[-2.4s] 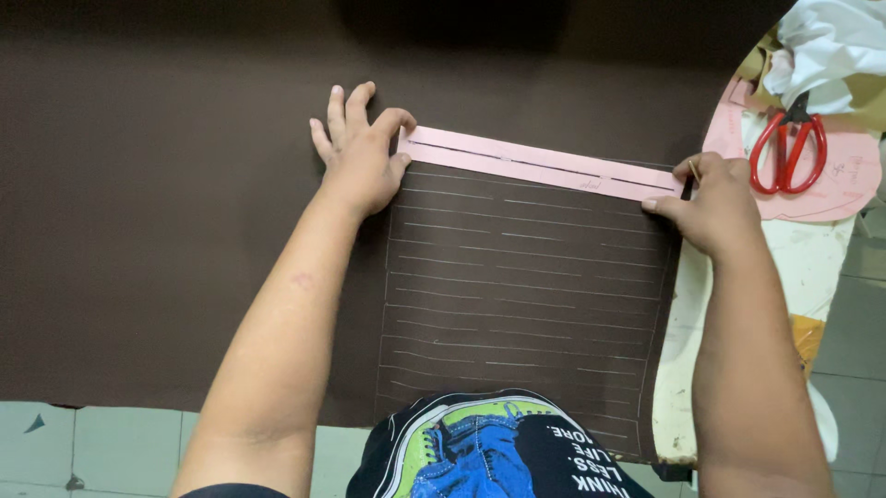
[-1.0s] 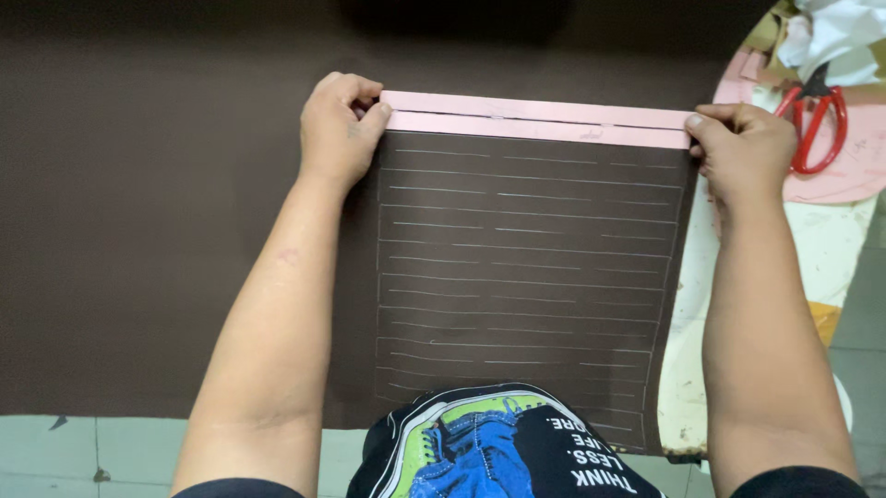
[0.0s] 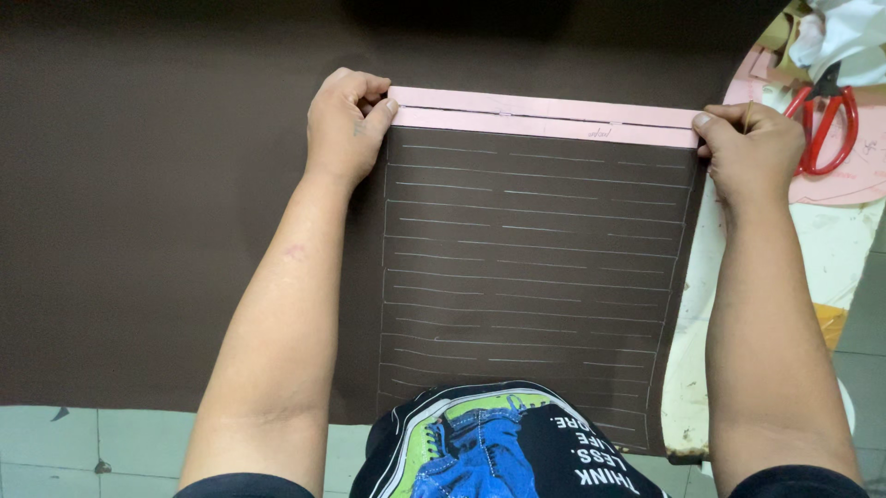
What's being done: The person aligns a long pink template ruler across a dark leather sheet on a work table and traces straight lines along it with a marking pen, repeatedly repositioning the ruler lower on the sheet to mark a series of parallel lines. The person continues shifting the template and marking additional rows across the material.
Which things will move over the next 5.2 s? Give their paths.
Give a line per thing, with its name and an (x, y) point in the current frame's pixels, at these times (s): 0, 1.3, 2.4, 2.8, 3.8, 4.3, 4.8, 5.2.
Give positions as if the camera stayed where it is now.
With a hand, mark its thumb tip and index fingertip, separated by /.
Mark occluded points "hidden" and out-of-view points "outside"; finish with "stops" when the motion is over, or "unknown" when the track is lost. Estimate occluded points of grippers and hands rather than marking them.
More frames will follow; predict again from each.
thin gold marking pen: hidden (378, 88) (679, 96) (743, 110) (663, 101) (540, 109) (577, 114) (576, 97)
left hand: (392, 103)/(387, 92) (521, 182)/(500, 143) (524, 181)/(532, 123) (530, 182)/(541, 127) (528, 185)/(536, 130) (523, 184)/(531, 125) stops
right hand: (701, 114)/(703, 110) (365, 85)/(377, 87) (663, 97)/(668, 97) (744, 106)/(742, 113) (647, 98)/(650, 103) (535, 112)/(530, 106) (569, 116)/(569, 112) (567, 96)/(563, 94)

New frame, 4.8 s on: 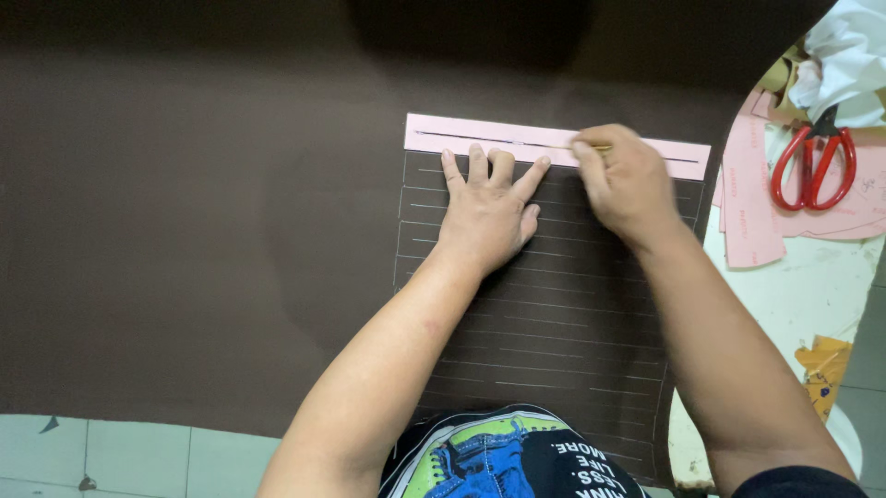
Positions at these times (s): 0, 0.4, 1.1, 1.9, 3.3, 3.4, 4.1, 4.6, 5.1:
pink slotted template ruler: (556, 147) (556, 147) (556, 147) (570, 143) (322, 346) (319, 351) (295, 360) stops
thin gold marking pen: (587, 147) (587, 131) (447, 129) (710, 193) (423, 389) (418, 389) hidden hidden (412, 442)
left hand: (536, 210)/(544, 156) (533, 212)/(541, 156) (532, 217)/(519, 163) (441, 298)/(424, 244) (215, 365)/(200, 320) (212, 361)/(202, 332) (150, 374)/(141, 351) (144, 387)/(140, 363) (134, 386)/(141, 361)
right hand: (580, 148)/(580, 144) (579, 130)/(575, 127) (442, 133)/(444, 130) (658, 208)/(695, 177) (403, 384)/(408, 372) (398, 386)/(404, 372) (404, 422)/(416, 398) (395, 432)/(405, 411) (383, 431)/(402, 402)

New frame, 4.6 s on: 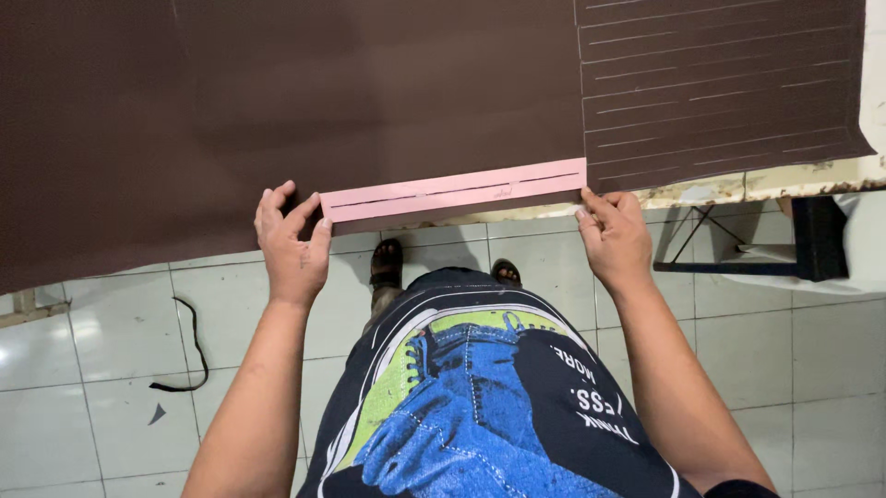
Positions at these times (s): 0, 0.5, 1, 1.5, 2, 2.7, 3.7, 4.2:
thin gold marking pen: hidden (599, 212) (599, 211) (593, 209) (583, 199) (596, 201) hidden hidden
left hand: (328, 223)/(319, 200) (318, 225)/(318, 200) (331, 223)/(318, 201) (331, 223)/(333, 202) (434, 216)/(435, 191) (436, 208)/(439, 195) (420, 212)/(427, 198) (406, 214)/(412, 194)
right hand: (577, 212)/(582, 189) (568, 211)/(575, 185) (570, 207)/(576, 185) (571, 198)/(575, 184) (557, 186)/(569, 180) (570, 186)/(570, 177) (561, 193)/(558, 180) (558, 196)/(558, 186)

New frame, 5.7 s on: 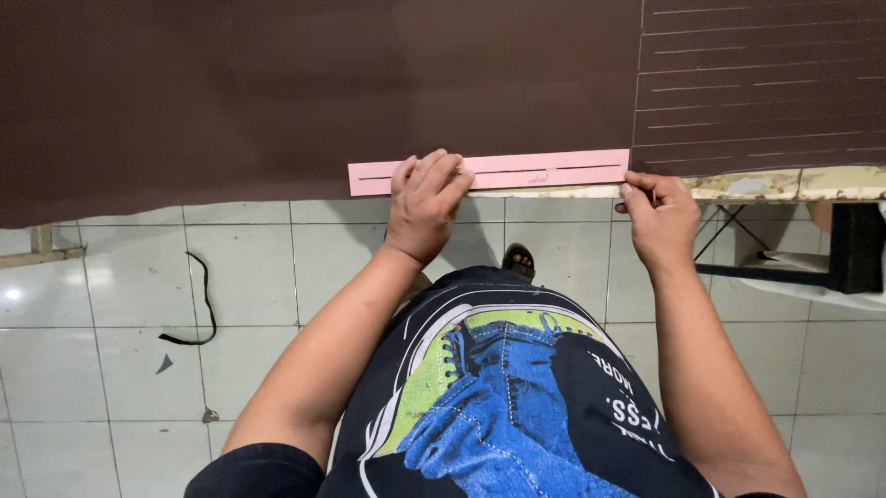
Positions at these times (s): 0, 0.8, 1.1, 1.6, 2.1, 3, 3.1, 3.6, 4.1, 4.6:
thin gold marking pen: (653, 198) (616, 167) (492, 169) (284, 171) (345, 157) (664, 143) (667, 144) (668, 181) (654, 188) (606, 194)
left hand: (461, 192)/(469, 175) (448, 246)/(459, 181) (428, 227)/(451, 182) (418, 229)/(444, 195) (434, 232)/(457, 187) (486, 233)/(529, 162) (487, 238)/(529, 164) (496, 244)/(536, 171) (500, 240)/(546, 170) (497, 238)/(546, 170)
right hand: (624, 179)/(622, 169) (594, 163)/(600, 159) (360, 146)/(366, 134) (274, 178)/(286, 174) (345, 158)/(347, 152) (650, 144)/(652, 138) (659, 144)/(660, 140) (663, 180)/(665, 175) (643, 191)/(647, 184) (602, 198)/(602, 190)

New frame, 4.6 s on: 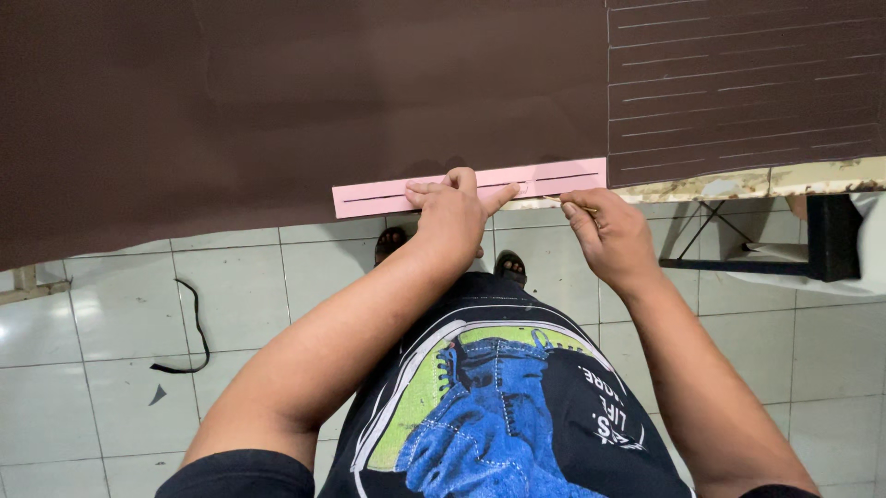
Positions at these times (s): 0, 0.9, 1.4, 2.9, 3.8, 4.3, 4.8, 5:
thin gold marking pen: (572, 203) (570, 206) (549, 258) (625, 228) (596, 223) (562, 248) (557, 229) (509, 231)
left hand: (471, 251)/(514, 182) (465, 203)/(501, 185) (471, 199)/(495, 192) (499, 198)/(605, 216) (477, 196)/(595, 209) (510, 203)/(544, 206) (515, 197)/(555, 205) (504, 199)/(517, 209)
right hand: (567, 208)/(568, 200) (563, 207)/(560, 203) (543, 258)/(534, 241) (624, 228)/(632, 217) (594, 221)/(599, 215) (559, 243)/(563, 234) (555, 233)/(561, 222) (509, 238)/(517, 230)

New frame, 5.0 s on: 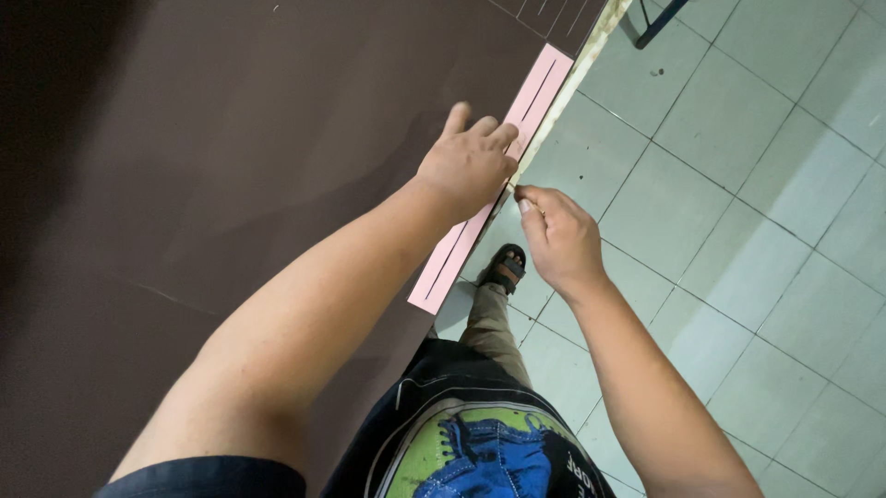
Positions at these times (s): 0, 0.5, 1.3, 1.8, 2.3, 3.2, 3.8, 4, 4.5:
thin gold marking pen: (521, 196) (509, 231) (472, 304) (469, 301) (459, 315) (480, 238) (488, 218) (503, 180) (525, 136)
left hand: (488, 180)/(503, 173) (449, 257)/(498, 175) (432, 290)/(486, 193) (432, 285)/(489, 191) (434, 291)/(491, 191) (461, 234)/(489, 196) (451, 227)/(476, 198) (448, 228)/(473, 197) (449, 235)/(485, 182)
right hand: (529, 201)/(525, 188) (511, 233)/(503, 222) (473, 307)/(467, 292) (472, 304)/(466, 293) (467, 325)/(456, 312) (480, 245)/(480, 237) (492, 218)/(487, 212) (505, 184)/(501, 184) (527, 128)/(521, 130)

